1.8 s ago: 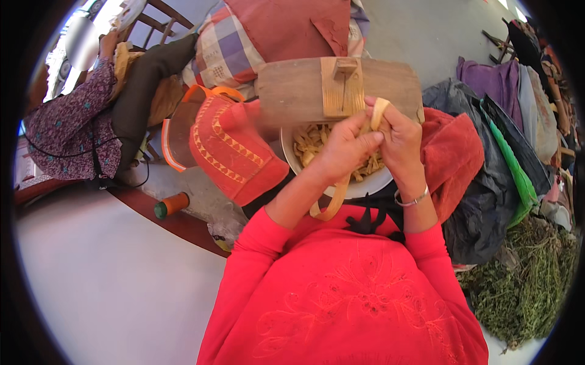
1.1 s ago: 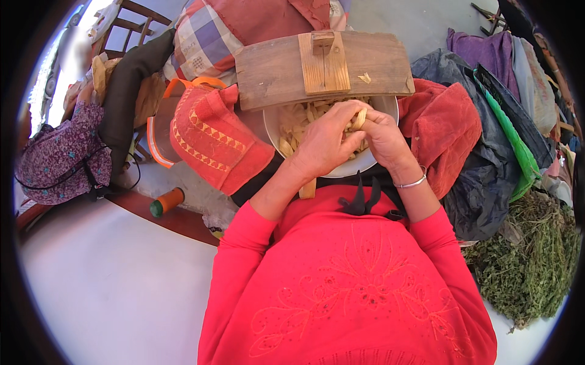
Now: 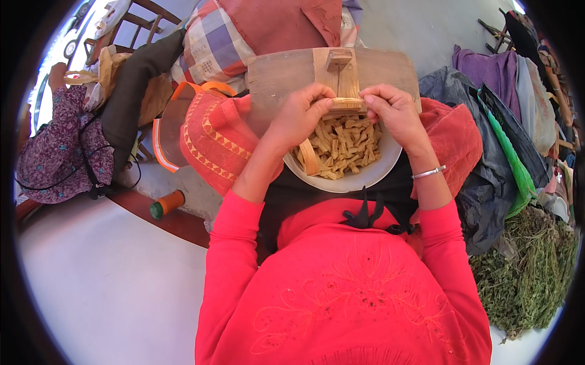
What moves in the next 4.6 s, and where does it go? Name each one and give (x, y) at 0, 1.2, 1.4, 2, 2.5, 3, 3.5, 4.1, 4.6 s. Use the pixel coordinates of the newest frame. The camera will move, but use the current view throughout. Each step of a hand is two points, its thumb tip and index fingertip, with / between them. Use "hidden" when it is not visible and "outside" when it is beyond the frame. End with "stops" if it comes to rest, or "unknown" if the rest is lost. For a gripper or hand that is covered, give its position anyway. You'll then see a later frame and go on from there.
pale yellow dried strip: (340, 101) (374, 158) (384, 103) (358, 139) (363, 124) (344, 144) (356, 132) (336, 90) (319, 101)
left hand: (331, 103)/(330, 102) (367, 119)/(375, 131) (389, 123)/(392, 124) (345, 143)/(354, 131) (362, 127)/(355, 121) (331, 155)/(329, 152) (342, 136)/(338, 136) (319, 91)/(322, 91) (309, 103)/(306, 102)
right hand: (365, 98)/(361, 97) (360, 157)/(351, 165) (378, 100)/(372, 79) (355, 135)/(346, 144) (366, 134)/(362, 128) (405, 102)/(399, 96) (374, 135)/(374, 128) (360, 90)/(359, 88) (360, 107)/(365, 103)

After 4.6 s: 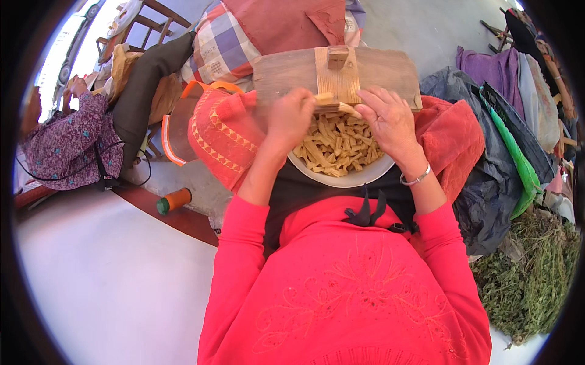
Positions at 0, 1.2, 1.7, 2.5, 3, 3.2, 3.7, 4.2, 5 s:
pale yellow dried strip: (323, 98) (354, 134) (349, 146) (356, 139) (351, 135) (350, 127) (353, 127) (362, 122) (361, 126)
left hand: (312, 99)/(310, 98) (342, 140)/(345, 130) (343, 158)/(345, 154) (357, 144)/(348, 140) (352, 138)/(351, 141) (345, 130)/(344, 131) (346, 127)/(343, 127) (361, 130)/(358, 126) (353, 125)/(353, 121)
right hand: (361, 101)/(365, 97) (354, 134)/(356, 133) (355, 144)/(358, 144) (355, 148)/(351, 145) (358, 143)/(358, 140) (357, 150)/(359, 148) (370, 139)/(369, 134) (372, 125)/(366, 129) (364, 136)/(360, 132)

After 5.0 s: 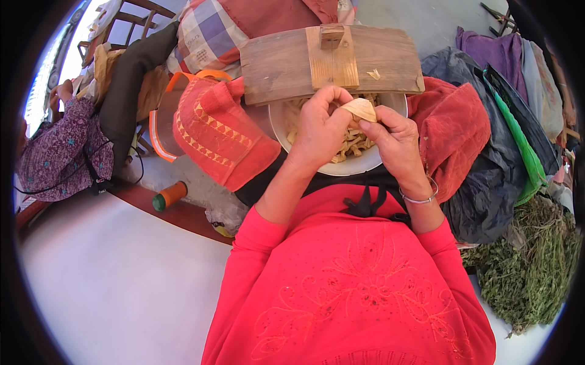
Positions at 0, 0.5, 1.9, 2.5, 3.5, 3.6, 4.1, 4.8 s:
pale yellow dried strip: (360, 110) (411, 216) (366, 143) (282, 100) (343, 122) (345, 120) (342, 119) (336, 119)
left hand: (351, 110)/(351, 105) (392, 191)/(403, 178) (338, 148)/(335, 143) (278, 108)/(290, 113) (345, 127)/(344, 123) (346, 125)/(345, 121) (343, 136)/(343, 130) (331, 123)/(332, 113)
right hand: (363, 122)/(358, 117) (421, 235)/(385, 223) (391, 153)/(404, 147) (323, 168)/(300, 154) (355, 107)/(354, 108) (354, 106)/(354, 108) (349, 117)/(346, 120) (343, 128)/(344, 121)

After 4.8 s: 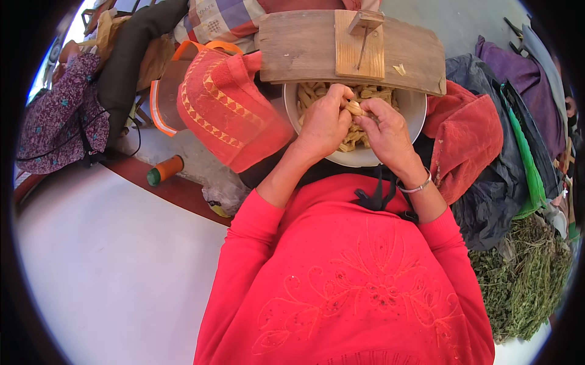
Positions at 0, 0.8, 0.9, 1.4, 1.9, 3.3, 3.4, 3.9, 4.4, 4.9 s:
pale yellow dried strip: (354, 108) (367, 119) (367, 126) (358, 137) (378, 122) hidden hidden hidden hidden hidden
long pale yellow dried strip: hidden hidden hidden hidden hidden hidden hidden (386, 198) (408, 241) (386, 185)
left hand: (348, 111)/(350, 101) (364, 122)/(356, 127) (362, 120)/(355, 132) (345, 133)/(340, 116) (364, 116)/(367, 112) (346, 134)/(348, 128) (337, 137)/(338, 131) (380, 223)/(370, 213) (211, 219)/(213, 213) (349, 156)/(355, 136)
right hand: (360, 118)/(362, 111) (373, 128)/(369, 123) (372, 138)/(369, 134) (382, 139)/(379, 142) (389, 132)/(390, 121) (389, 112)/(390, 106) (390, 115)/(391, 110) (389, 194)/(374, 183) (530, 230)/(537, 220) (385, 201)/(389, 183)

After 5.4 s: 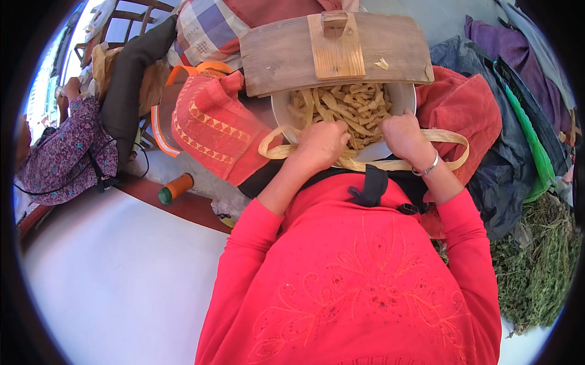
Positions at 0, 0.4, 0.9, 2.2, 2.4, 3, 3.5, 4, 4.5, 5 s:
long pale yellow dried strip: (375, 165) (325, 178) (360, 120) (382, 82) (377, 79) (372, 115) (368, 95) (362, 99) (338, 68) (324, 70)
left hand: (347, 137)/(342, 134) (295, 103)/(317, 98) (330, 103)/(337, 118) (384, 103)/(391, 82) (378, 101)/(381, 100) (368, 123)/(367, 103) (363, 88)/(368, 99) (346, 108)/(346, 101) (322, 66)/(327, 67) (315, 65)/(311, 69)
right hand: (387, 132)/(389, 130) (380, 198)/(375, 192) (366, 142)/(367, 123) (379, 79)/(369, 64) (379, 78)/(367, 66) (372, 108)/(358, 109) (372, 96)/(372, 92) (373, 77)/(365, 70) (364, 63)/(358, 62) (360, 69)/(361, 64)

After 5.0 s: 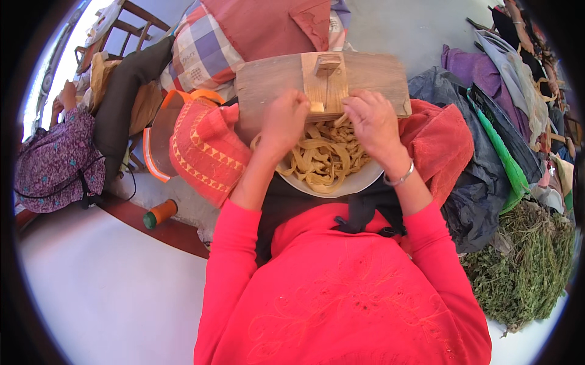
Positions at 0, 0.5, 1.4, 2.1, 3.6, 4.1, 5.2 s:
long pale yellow dried strip: (314, 107) (334, 170) (350, 145) (353, 147) (334, 134) (362, 118) (350, 129)
left hand: (307, 101)/(303, 105) (333, 120)/(330, 130) (340, 152)/(346, 135) (342, 162)/(346, 169) (339, 127)/(341, 129) (361, 130)/(367, 127) (345, 128)/(344, 133)
right hand: (348, 107)/(349, 102) (338, 186)/(338, 195) (348, 143)/(335, 145) (363, 129)/(363, 126) (336, 111)/(341, 110) (359, 110)/(350, 100) (352, 137)/(349, 133)

